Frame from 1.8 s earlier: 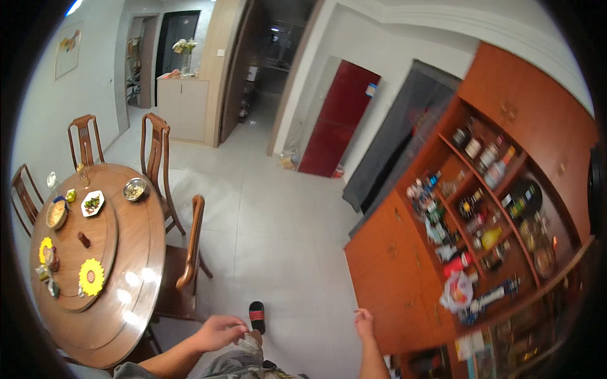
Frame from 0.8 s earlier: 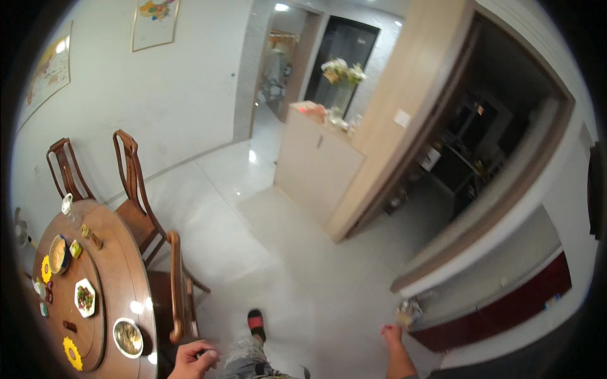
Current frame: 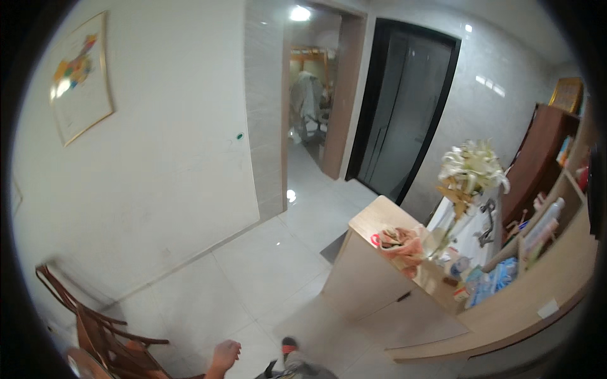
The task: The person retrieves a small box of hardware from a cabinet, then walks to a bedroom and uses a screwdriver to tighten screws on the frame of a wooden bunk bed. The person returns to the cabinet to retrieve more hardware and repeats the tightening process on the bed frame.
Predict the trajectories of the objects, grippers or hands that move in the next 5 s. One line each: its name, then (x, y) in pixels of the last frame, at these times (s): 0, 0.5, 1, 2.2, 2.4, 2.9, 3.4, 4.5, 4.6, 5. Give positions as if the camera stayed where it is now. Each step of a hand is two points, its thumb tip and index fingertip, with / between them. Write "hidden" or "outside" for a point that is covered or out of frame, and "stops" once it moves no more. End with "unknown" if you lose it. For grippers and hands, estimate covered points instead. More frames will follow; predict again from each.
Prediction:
black-handled screwdriver: hidden hidden hidden hidden hidden (258, 87) (259, 76) (265, 53) stops
left hand: (235, 354)/(236, 356) (227, 270)/(225, 276) (316, 139)/(317, 142) (270, 105)/(270, 106) (263, 97)/(263, 98) (257, 86)/(257, 86) (259, 75)/(259, 75) (266, 53)/(266, 52) stops
right hand: outside (290, 201)/(289, 204) (359, 176)/(358, 180) (276, 89)/(276, 91) (272, 79)/(273, 80) (271, 53)/(272, 52) stops

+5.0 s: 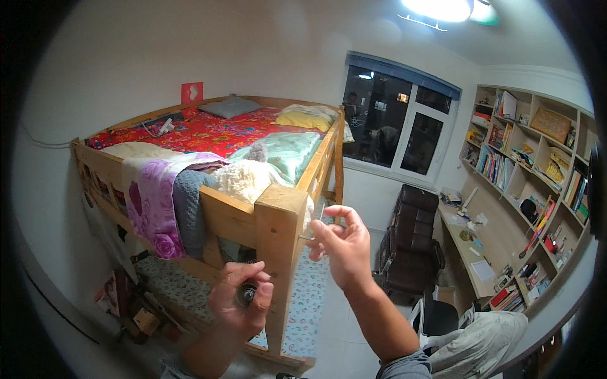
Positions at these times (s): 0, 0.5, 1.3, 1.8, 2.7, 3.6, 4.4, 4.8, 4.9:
L-shaped metal hex key: (321, 222) (302, 267) (311, 257) (321, 216) (307, 273) (309, 268) (303, 248) (316, 204) (319, 196)
black-handled screwdriver: (247, 294) (243, 285) (244, 283) (241, 285) (245, 283) hidden (243, 286) (242, 282) (242, 281)
left hand: (270, 287)/(261, 267) (259, 276)/(254, 270) (257, 277)/(256, 271) (253, 278)/(252, 274) (256, 276)/(256, 273) (304, 304)/(298, 298) (259, 279)/(247, 266) (253, 272)/(246, 265) (253, 272)/(246, 267)
right hand: (317, 224)/(325, 212) (303, 278)/(303, 258) (308, 287)/(309, 270) (323, 189)/(338, 167) (313, 233)/(314, 247) (313, 248)/(317, 222) (302, 234)/(320, 230) (307, 217)/(321, 233) (310, 211)/(321, 232)

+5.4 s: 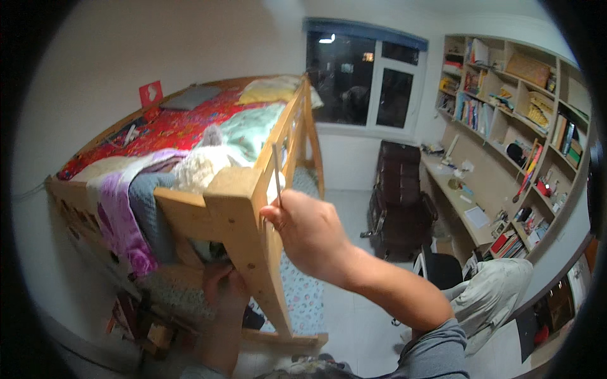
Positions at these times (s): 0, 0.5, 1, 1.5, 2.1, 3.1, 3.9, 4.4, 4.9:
L-shaped metal hex key: (277, 177) (310, 264) (298, 292) (282, 313) (281, 304) (286, 262) (323, 300) (297, 317) (296, 327)
black-handled screwdriver: (224, 281) (239, 305) (244, 312) (247, 310) (250, 310) (248, 311) (245, 307) (248, 306) hidden
left hand: (234, 273)/(231, 268) (251, 298)/(238, 287) (259, 303)/(243, 293) (263, 301)/(246, 292) (266, 301)/(249, 293) (266, 303)/(249, 294) (262, 302)/(252, 294) (263, 313)/(267, 311) (269, 310)/(276, 315)
right hand: (269, 207)/(287, 217) (290, 277)/(292, 277) (285, 286)/(287, 282) (288, 295)/(285, 287) (288, 290)/(285, 282) (285, 272)/(290, 287) (295, 304)/(295, 305) (274, 309)/(275, 309) (283, 322)/(301, 324)

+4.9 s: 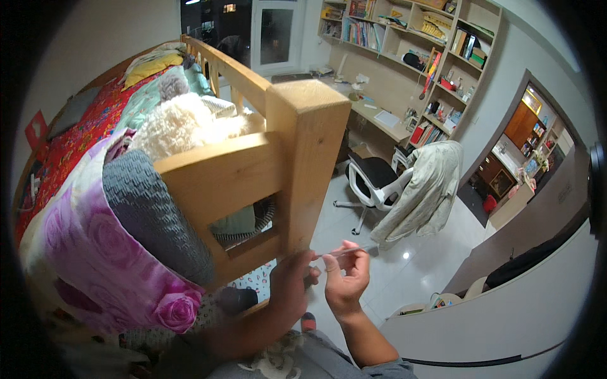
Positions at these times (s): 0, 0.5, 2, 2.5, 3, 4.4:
L-shaped metal hex key: (341, 252) (344, 241) (310, 242) (290, 251) (333, 230) (308, 254)
black-handled screwdriver: hidden hidden (271, 292) (263, 305) (257, 298) (269, 301)
left hand: (305, 256)/(312, 257) (310, 257)/(312, 257) (271, 282)/(273, 277) (260, 291)/(264, 289) (270, 292)/(275, 293) (268, 285)/(274, 285)
right hand: (328, 256)/(344, 245) (324, 259)/(319, 251) (322, 245)/(323, 243) (312, 241)/(308, 240) (320, 228)/(338, 215) (298, 272)/(296, 269)

